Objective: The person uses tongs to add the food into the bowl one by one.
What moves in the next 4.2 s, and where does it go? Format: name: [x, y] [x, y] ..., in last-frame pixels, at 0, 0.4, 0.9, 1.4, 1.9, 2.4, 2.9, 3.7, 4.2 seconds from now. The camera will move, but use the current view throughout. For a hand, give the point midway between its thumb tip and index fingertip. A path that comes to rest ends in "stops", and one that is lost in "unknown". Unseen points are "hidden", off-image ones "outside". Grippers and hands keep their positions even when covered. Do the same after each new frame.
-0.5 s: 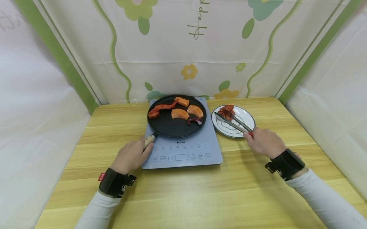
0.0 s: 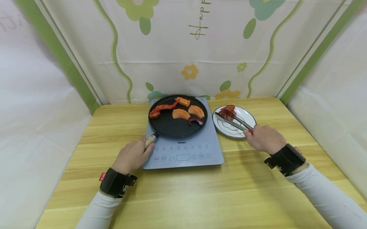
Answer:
right hand: [252, 137] [252, 136] [249, 139] [245, 142] [245, 143] [249, 144] [246, 145] stops

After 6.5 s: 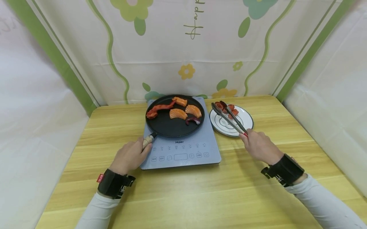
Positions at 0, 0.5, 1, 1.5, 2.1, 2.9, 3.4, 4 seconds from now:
metal tongs with red handle: [231, 120] [230, 119] [227, 119] [223, 122] [219, 123] [211, 131] [208, 134] [204, 135]
round red meat piece: [218, 106] [217, 105] [213, 106] [209, 108] [204, 110] [194, 118] [190, 122] [186, 124]
right hand: [245, 139] [244, 139] [242, 140] [239, 142] [234, 143] [228, 151] [225, 154] [222, 155]

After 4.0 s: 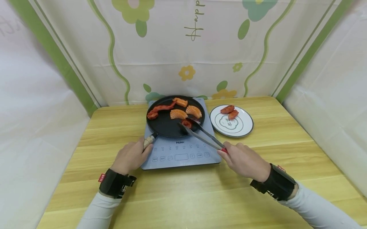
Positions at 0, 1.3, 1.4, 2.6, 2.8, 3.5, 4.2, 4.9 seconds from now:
metal tongs with red handle: [205, 135] [203, 135] [203, 134] [209, 130] [212, 128] [216, 127] [223, 126] [230, 128]
right hand: [223, 155] [221, 154] [222, 155] [227, 150] [228, 149] [232, 148] [236, 147] [243, 149]

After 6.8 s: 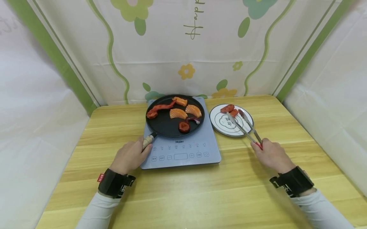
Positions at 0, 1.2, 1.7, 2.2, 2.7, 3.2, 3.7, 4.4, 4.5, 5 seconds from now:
metal tongs with red handle: [246, 128] [244, 125] [243, 124] [243, 124] [242, 124] [244, 123] [244, 122] [243, 121] stops
right hand: [258, 148] [255, 142] stops

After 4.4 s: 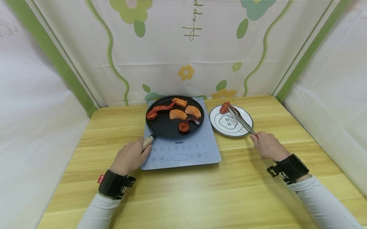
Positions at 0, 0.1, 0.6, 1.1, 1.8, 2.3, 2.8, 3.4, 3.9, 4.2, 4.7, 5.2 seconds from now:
metal tongs with red handle: [243, 121] [242, 121] [241, 120] [240, 120] [239, 119] [238, 119] [236, 119] [232, 119] [231, 119] [230, 119] [228, 120] [227, 120]
flat orange-red meat slice: [233, 110] [233, 110] [232, 109] [231, 109] [229, 108] [227, 108] [225, 107] [221, 107] [220, 107] [218, 107] [216, 107] [213, 108]
right hand: [256, 141] [256, 141] [255, 141] [254, 140] [253, 140] [253, 141] [250, 140] [248, 140] [246, 140] [245, 140] [244, 141] [242, 142]

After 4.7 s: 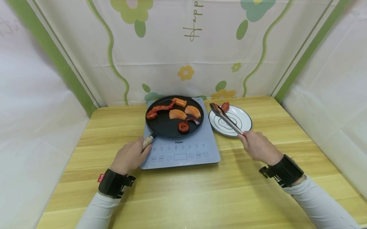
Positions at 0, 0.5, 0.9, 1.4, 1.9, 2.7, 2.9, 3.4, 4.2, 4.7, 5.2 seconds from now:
metal tongs with red handle: [228, 120] [226, 120] [224, 121] [222, 122] [220, 123] [211, 124] [208, 124] [204, 126] [196, 129] [190, 131] [185, 131]
flat orange-red meat slice: [216, 107] [213, 108] [211, 108] [209, 110] [206, 110] [195, 111] [192, 112] [188, 113] [179, 117] [173, 119] [169, 120]
right hand: [243, 141] [241, 142] [240, 142] [238, 144] [236, 145] [228, 144] [226, 145] [221, 146] [214, 149] [208, 150] [203, 150]

